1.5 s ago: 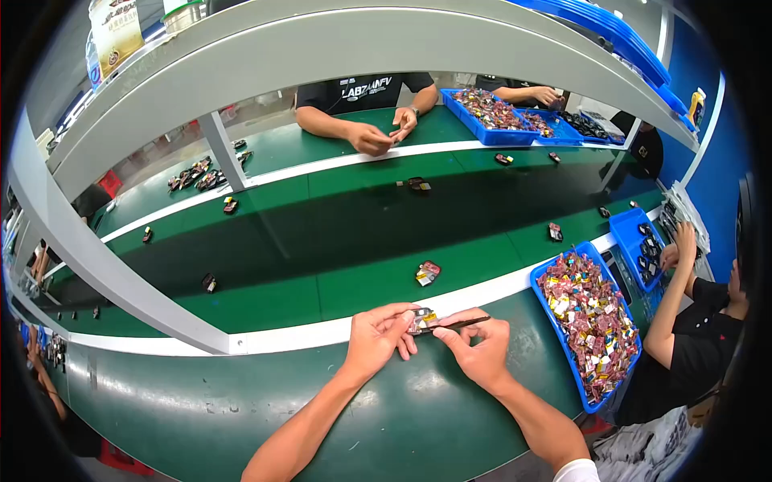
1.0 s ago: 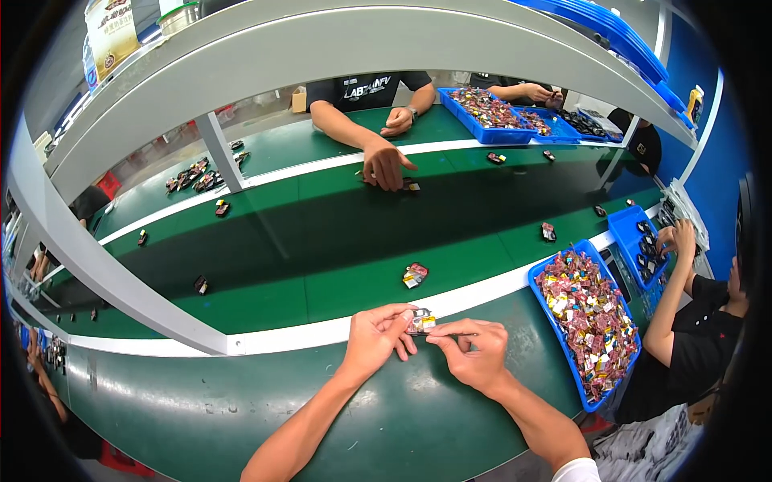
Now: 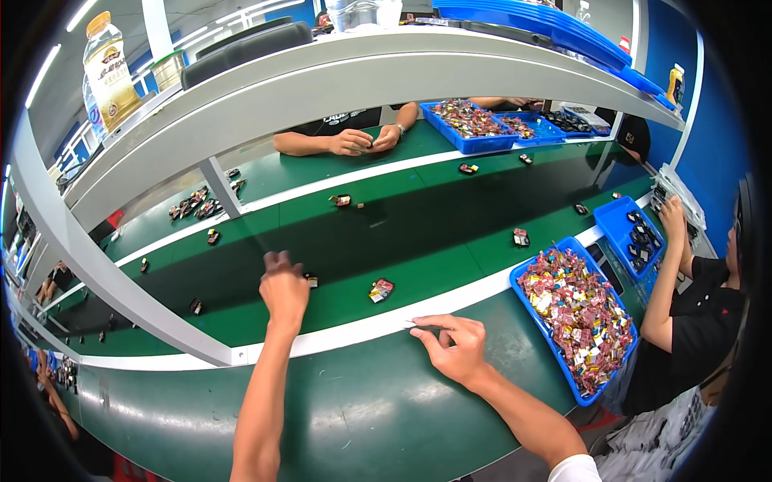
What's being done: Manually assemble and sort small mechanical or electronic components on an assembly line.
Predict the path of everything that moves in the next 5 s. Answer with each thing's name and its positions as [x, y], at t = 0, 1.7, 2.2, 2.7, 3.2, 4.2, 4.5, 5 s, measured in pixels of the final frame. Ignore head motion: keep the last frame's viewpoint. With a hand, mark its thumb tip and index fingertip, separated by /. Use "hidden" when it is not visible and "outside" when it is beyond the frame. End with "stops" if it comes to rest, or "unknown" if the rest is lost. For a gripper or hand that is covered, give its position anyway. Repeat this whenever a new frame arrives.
black tweezers: [429, 328] [439, 325] [443, 319] [445, 323] [442, 328] [437, 336] [433, 342] [426, 332]
small black housing with circuit board and battery: [381, 289] [381, 318] [380, 317] [378, 316] [372, 315] [369, 318] [369, 317] [367, 296]
left hand: [298, 265]/[290, 263] [398, 323]/[399, 318] [402, 327]/[402, 317] [398, 323]/[403, 318] [396, 323]/[400, 318] [396, 324]/[400, 321] [395, 323]/[399, 322] [358, 296]/[360, 296]
right hand: [417, 328]/[422, 323] [422, 329]/[428, 323] [428, 325]/[430, 321] [425, 330]/[430, 324] [421, 333]/[426, 327] [419, 338]/[423, 335] [415, 341]/[418, 338] [412, 335]/[416, 331]

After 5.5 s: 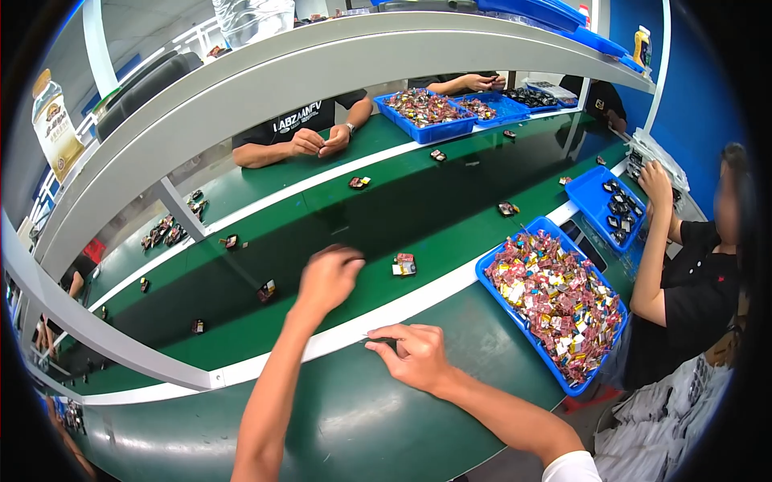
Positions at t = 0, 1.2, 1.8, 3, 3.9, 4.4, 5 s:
black tweezers: [384, 340] [379, 344] [381, 342] [408, 324] [407, 326] [408, 332] [407, 336]
small black housing with circuit board and battery: [404, 265] [381, 278] [373, 288] [357, 336] stops
left hand: [354, 262]/[354, 256] [374, 266]/[375, 262] [367, 279]/[367, 274] [358, 334]/[360, 327] [363, 336]/[367, 328] stops
right hand: [371, 342]/[375, 336] [366, 346]/[370, 340] [369, 345]/[372, 340] [391, 332]/[396, 325] [390, 334]/[393, 329] [390, 341]/[393, 334] [388, 343]/[392, 337]

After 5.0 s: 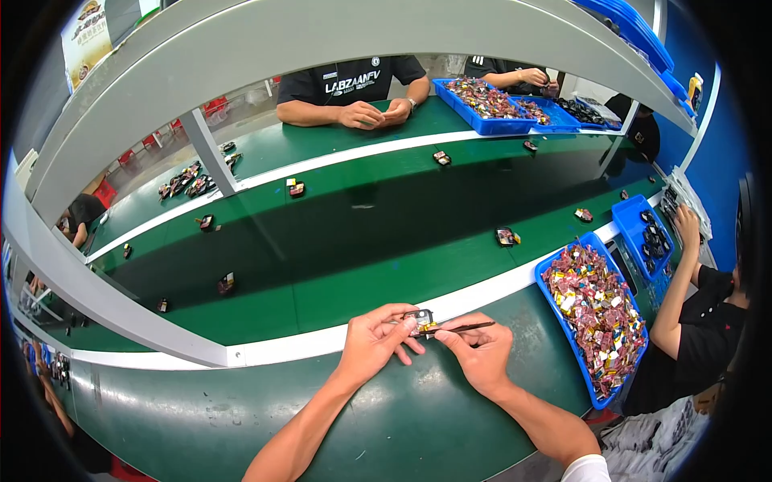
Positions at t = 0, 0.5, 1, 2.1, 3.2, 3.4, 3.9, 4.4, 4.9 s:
black tweezers: [462, 328] [461, 327] [457, 336] [437, 343] [441, 328] [441, 327] [450, 314] [470, 316] [465, 322]
small black housing with circuit board and battery: [421, 323] [419, 323] [420, 327] [406, 327] [288, 267] stops
small black housing with circuit board and battery: [507, 237] [507, 237] [507, 237] [507, 237] [431, 251] [430, 254] [393, 287] [416, 322] [422, 326]
left hand: [411, 319]/[419, 310] [410, 319]/[418, 310] [413, 323]/[420, 313] [409, 326]/[411, 320] [448, 241]/[442, 234] [444, 247]/[436, 239] [399, 279]/[398, 281] [410, 318]/[409, 317] [414, 319]/[412, 319]
right hand: [441, 333]/[446, 327] [440, 332]/[444, 325] [439, 338]/[441, 337] [426, 342]/[430, 341] [427, 328]/[433, 321] [429, 330]/[435, 323] [436, 320]/[443, 314] [453, 320]/[460, 315] [446, 329]/[454, 321]

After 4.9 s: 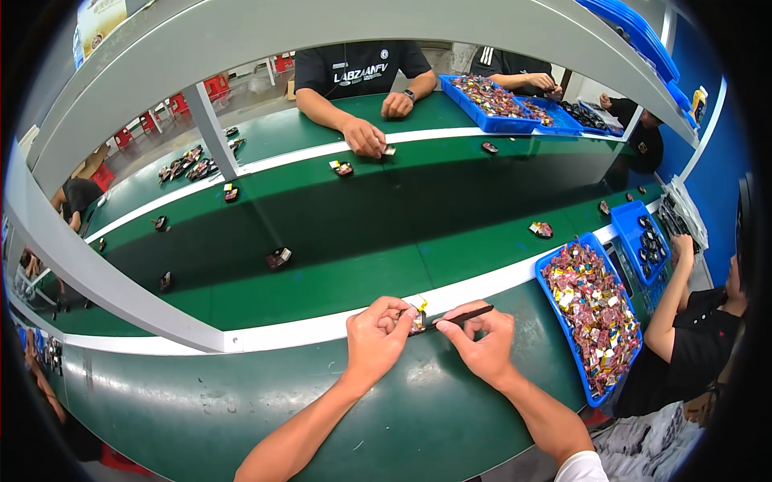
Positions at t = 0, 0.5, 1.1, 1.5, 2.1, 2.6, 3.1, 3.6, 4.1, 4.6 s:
small black housing with circuit board and battery: [416, 319] [431, 320] [434, 313] [434, 311] [433, 312] [432, 314] [434, 320] [430, 317] [435, 319] [426, 309]
right hand: [442, 323]/[450, 316] [450, 315]/[451, 311] [451, 313]/[452, 308] [450, 319]/[453, 310] [447, 322]/[452, 315] [446, 324]/[450, 316] [443, 324]/[449, 318] [454, 313]/[457, 306] [452, 313]/[456, 306] [447, 322]/[453, 314]

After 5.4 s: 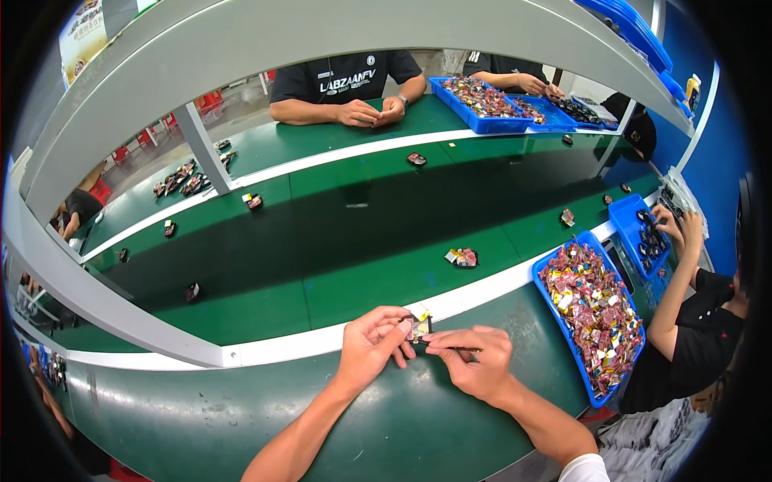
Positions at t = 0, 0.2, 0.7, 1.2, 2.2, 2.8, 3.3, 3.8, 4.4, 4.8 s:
black tweezers: [451, 347] [447, 351] [450, 346] [445, 348] [446, 340] [447, 327] [449, 325] [453, 324] [444, 323] [473, 304]
small black housing with circuit board and battery: [416, 329] [416, 331] [420, 328] [419, 328] [442, 335] [350, 274] [320, 280] stops
small black housing with circuit board and battery: [463, 258] [463, 258] [463, 258] [463, 258] [463, 258] [463, 258] [463, 258] [424, 285] [400, 290] [431, 326]
left hand: [408, 325]/[412, 314] [414, 328]/[412, 319] [413, 328]/[413, 314] [413, 324]/[411, 316] [409, 316]/[411, 314] [323, 269]/[324, 266] [404, 280]/[373, 297] [390, 295]/[367, 286] [370, 278]/[359, 290] [411, 311]/[408, 316]
right hand: [435, 344]/[436, 344] [432, 348]/[433, 350] [436, 343]/[436, 345] [432, 344]/[433, 346] [436, 337]/[437, 339] [434, 329]/[441, 325] [437, 327]/[444, 323] [436, 327]/[444, 321] [434, 327]/[441, 320] [458, 309]/[462, 304]

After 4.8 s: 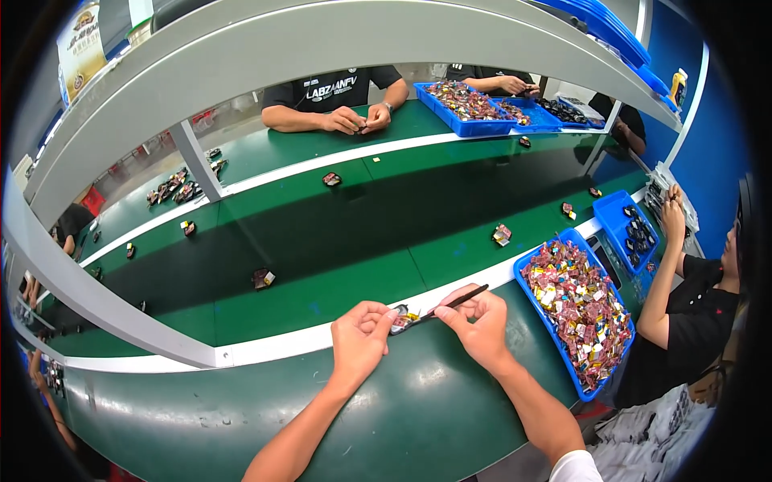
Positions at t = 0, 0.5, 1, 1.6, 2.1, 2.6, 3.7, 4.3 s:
black tweezers: [454, 302] [445, 314] [448, 308] [449, 308] [449, 317] [450, 317] [449, 321] [443, 329]
right hand: [438, 307]/[442, 302] [430, 321]/[433, 318] [434, 316]/[438, 312] [431, 318]/[434, 313] [427, 324]/[432, 318] [430, 322]/[434, 317] [428, 326]/[433, 320] [424, 334]/[429, 332]

